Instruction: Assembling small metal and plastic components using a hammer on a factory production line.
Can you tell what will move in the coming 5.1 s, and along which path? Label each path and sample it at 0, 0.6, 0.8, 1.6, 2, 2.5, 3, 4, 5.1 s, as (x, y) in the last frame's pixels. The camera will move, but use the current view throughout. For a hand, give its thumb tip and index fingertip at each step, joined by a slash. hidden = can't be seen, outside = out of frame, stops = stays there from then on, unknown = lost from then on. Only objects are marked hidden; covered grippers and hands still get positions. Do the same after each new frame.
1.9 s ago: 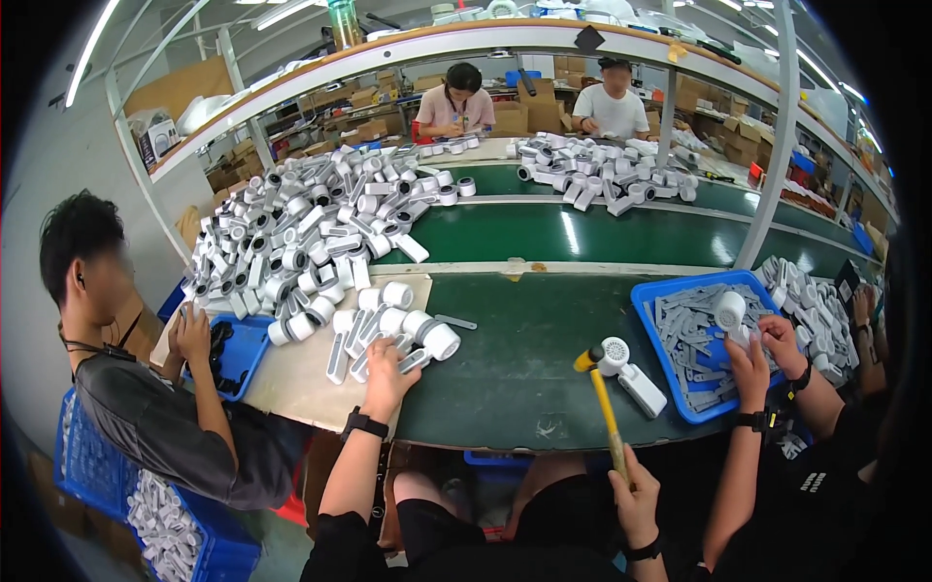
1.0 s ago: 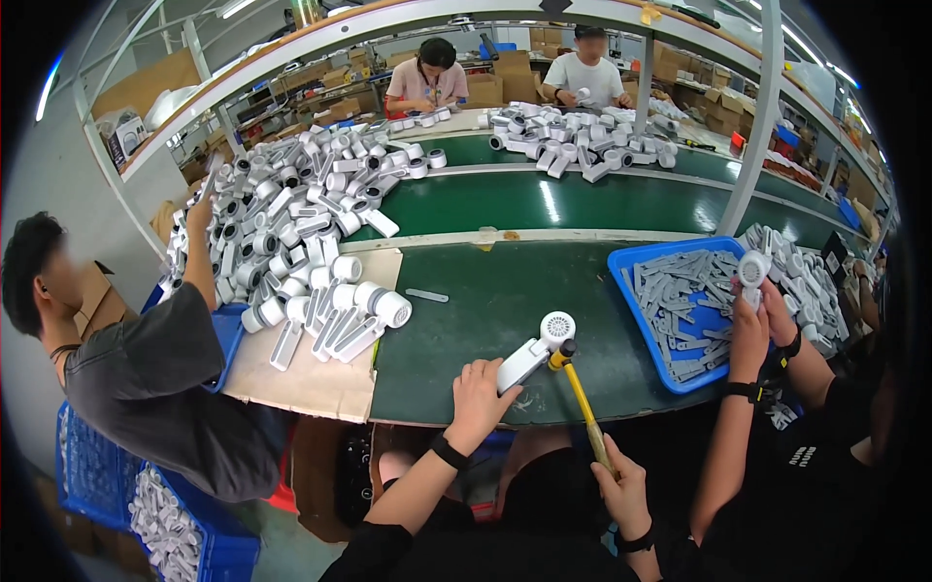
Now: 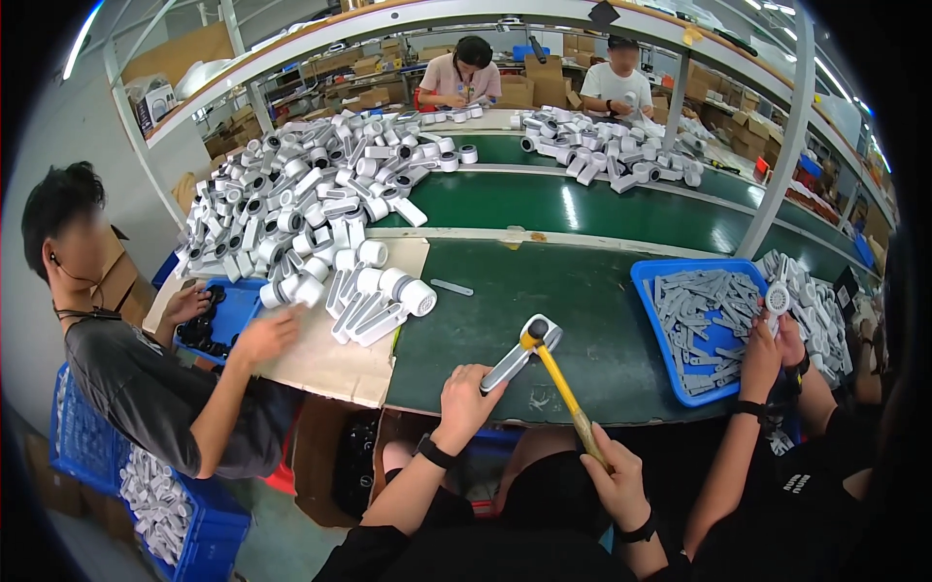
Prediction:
yellow-handled mallet: (564, 387) (547, 393) (533, 397) (544, 383) (516, 409) (531, 407) (559, 387) (523, 381) (488, 410)
white handheld fan: (520, 354) (514, 353) (515, 349) (491, 360) (495, 358) (499, 358) (502, 361) (461, 369) (467, 365)
left hand: (501, 384)/(493, 374) (501, 385)/(493, 377) (501, 387)/(491, 376) (495, 392)/(483, 380) (494, 394)/(480, 383) (495, 392)/(485, 380) (494, 392)/(484, 380) (457, 392)/(446, 381) (459, 392)/(447, 380)
right hand: (586, 461)/(596, 424) (583, 457)/(586, 421) (577, 459)/(578, 425) (579, 459)/(577, 424) (572, 465)/(564, 434) (581, 466)/(576, 432) (591, 447)/(590, 416) (556, 457)/(562, 421) (535, 472)/(530, 440)

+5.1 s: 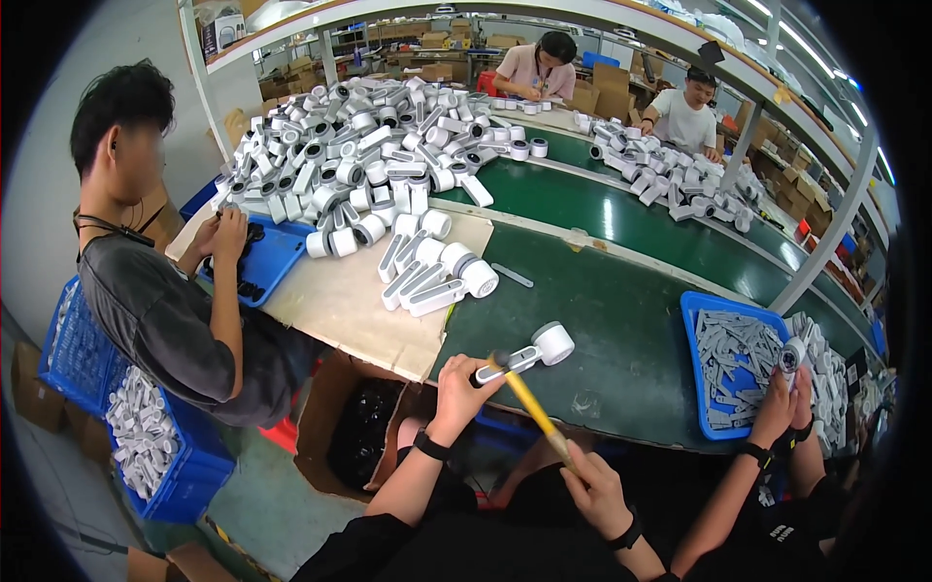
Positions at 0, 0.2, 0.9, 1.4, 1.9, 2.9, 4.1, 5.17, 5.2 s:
yellow-handled mallet: (532, 404) (560, 391) (578, 391) (583, 398) (680, 420) (620, 394) (580, 402) (598, 402) (596, 402)
white handheld fan: (527, 356) (525, 357) (475, 306) (442, 295) (434, 297) stops
white handheld fan: (791, 359) (791, 359) (791, 359) (791, 359) (664, 374) (573, 363) stops
left hand: (499, 380)/(491, 366) (500, 380)/(489, 367) (464, 325)/(453, 316) (443, 313)/(435, 287) (653, 446)/(670, 418) (546, 377)/(542, 361) (529, 391)/(522, 373) stops
right hand: (563, 474)/(567, 442) (582, 462)/(592, 429) (584, 460)/(600, 428) (582, 471)/(598, 439) (641, 491)/(667, 464) (610, 470)/(631, 438) (596, 479)/(609, 445) (607, 476)/(616, 443) (610, 475)/(619, 442)

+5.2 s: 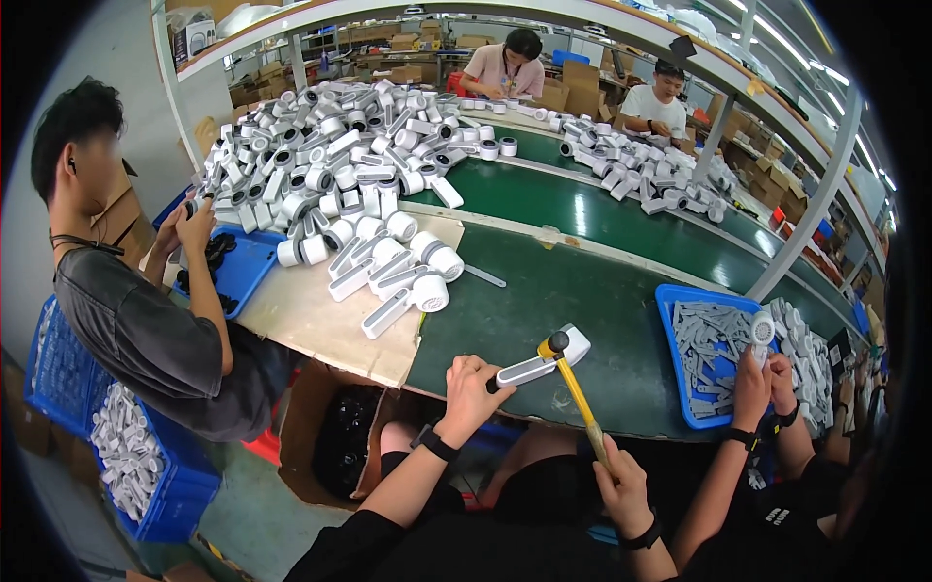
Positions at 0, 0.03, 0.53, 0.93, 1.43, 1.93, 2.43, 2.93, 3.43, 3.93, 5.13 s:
yellow-handled mallet: (578, 397) (576, 398) (593, 387) (590, 392) (585, 394) (589, 397) (589, 401) (576, 401) (577, 401) (563, 379) (543, 365)
white handheld fan: (543, 362) (543, 361) (540, 361) (517, 338) stops
grey plastic cover strip: (523, 371) (522, 370) (528, 366) (525, 375) (525, 375) (525, 375) (528, 371) (503, 340) (509, 336) (509, 336) (498, 340)
left hand: (509, 390)/(503, 372) (509, 389)/(503, 371) (518, 381)/(514, 358) (483, 344)/(487, 339) (492, 344)/(487, 340) (483, 345)/(470, 337) (521, 379)/(519, 372) (497, 344)/(495, 324) (504, 347)/(497, 325) (502, 340)/(497, 326) (499, 349)/(492, 334)
right hand: (593, 470)/(598, 437) (595, 468)/(601, 436) (604, 455)/(614, 424) (597, 461)/(609, 429) (592, 462)/(604, 430) (593, 464)/(605, 434) (590, 468)/(602, 440) (582, 470)/(593, 439) (582, 470)/(595, 440) (573, 445)/(586, 411) (572, 434)/(574, 402)

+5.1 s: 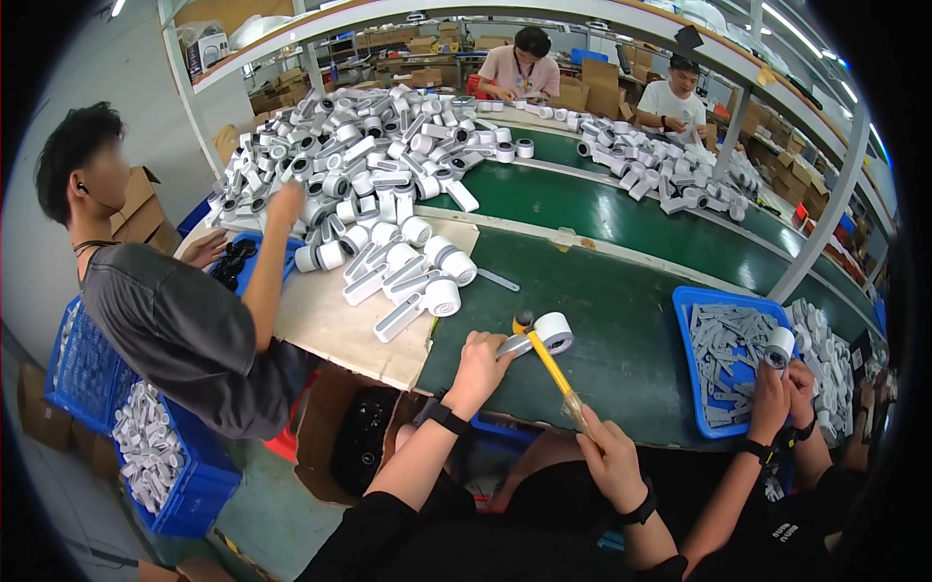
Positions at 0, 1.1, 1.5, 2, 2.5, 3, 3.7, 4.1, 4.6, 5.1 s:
yellow-handled mallet: (553, 371) (524, 388) (527, 389) (522, 388) (548, 380) (577, 385) (651, 436) (638, 423) (615, 398) (581, 407)
white handheld fan: (530, 340) (531, 342) (534, 342) (531, 340) (528, 343) (527, 332) (442, 321) stops
white handheld fan: (778, 351) (778, 351) (778, 351) (778, 351) (778, 351) (778, 351) (778, 351) (665, 373) (619, 367) (610, 359)
grey plastic cover strip: (511, 345) (514, 346) (518, 346) (515, 343) (503, 352) (513, 335) (432, 336) stops
left hand: (513, 354)/(505, 339) (494, 371)/(482, 355) (496, 371)/(485, 356) (494, 371)/(483, 357) (496, 371)/(483, 356) (506, 346)/(502, 331) (612, 430)/(612, 384) (564, 401)/(562, 375) (541, 385)/(535, 373) (542, 386)/(537, 373)
right hand: (581, 442)/(583, 409) (563, 455)/(563, 422) (565, 450)/(566, 418) (561, 448)/(564, 416) (574, 448)/(579, 415) (588, 457)/(603, 425) (638, 499)/(657, 476) (629, 492)/(649, 464) (609, 475)/(631, 443) (599, 479)/(611, 445)

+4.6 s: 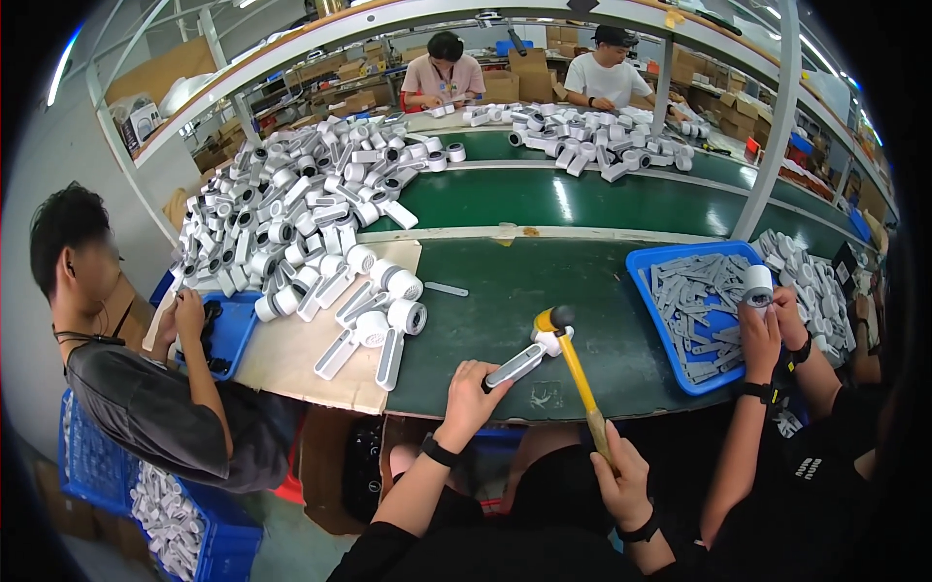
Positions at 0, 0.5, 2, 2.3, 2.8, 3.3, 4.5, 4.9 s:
yellow-handled mallet: (580, 380) (548, 395) (563, 393) (582, 378) (549, 393) (529, 392) (541, 380) (533, 383)
white handheld fan: (529, 358) (527, 352) (528, 356) (530, 356) (493, 362) (496, 363) (500, 357) (506, 354)
left hand: (507, 382)/(498, 372) (509, 382)/(500, 371) (507, 390)/(496, 378) (505, 389)/(497, 375) (475, 383)/(462, 373) (477, 388)/(467, 378) (477, 387)/(466, 375) (492, 370)/(482, 360)
right hand: (592, 456)/(606, 420) (585, 461)/(588, 426) (597, 457)/(600, 424) (601, 449)/(608, 416) (582, 461)/(589, 425) (567, 459)/(567, 425) (575, 451)/(575, 418) (566, 451)/(570, 416)

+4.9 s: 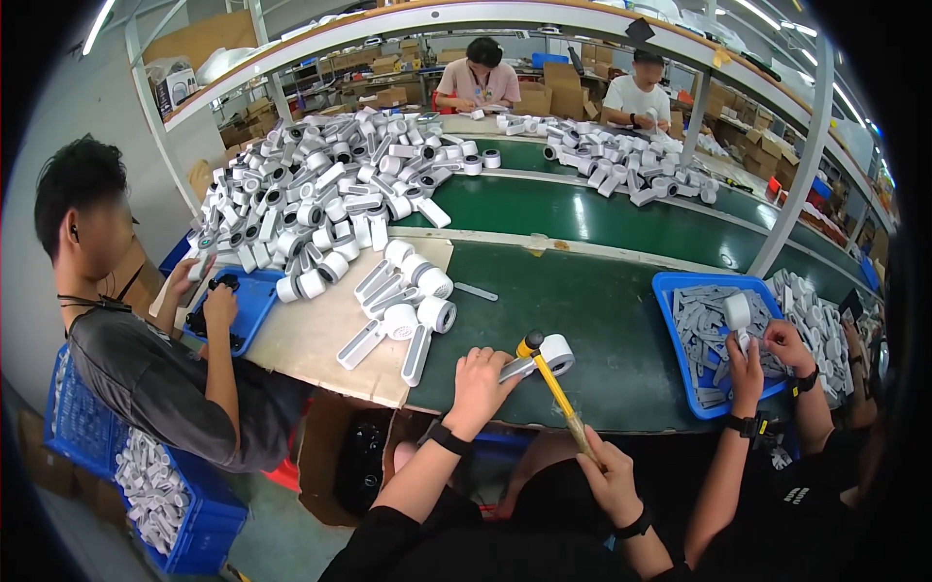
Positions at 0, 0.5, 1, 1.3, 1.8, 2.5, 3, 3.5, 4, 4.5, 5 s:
yellow-handled mallet: (556, 391) (571, 400) (568, 364) (547, 343) (537, 343) (546, 335) (539, 336) (534, 334) (535, 337) stops
white handheld fan: (533, 361) (437, 323) (413, 323) stops
left hand: (516, 375)/(508, 364) (426, 342)/(414, 333) (445, 365)/(433, 376) (456, 376)/(445, 389) (472, 380)/(457, 389) (469, 381)/(457, 391) (459, 379)/(450, 385) (457, 376)/(446, 380) (443, 473)/(434, 467) (432, 520)/(424, 514) (423, 541)/(416, 536)
right hand: (581, 460)/(588, 426) (586, 466)/(598, 434) (571, 419)/(583, 387) (547, 390)/(555, 362) (541, 394)/(549, 366) (548, 396)/(557, 369) (543, 398)/(553, 368) (533, 395)/(547, 361) (536, 394)/(550, 359) (536, 398)/(545, 360) (535, 400)/(540, 366)

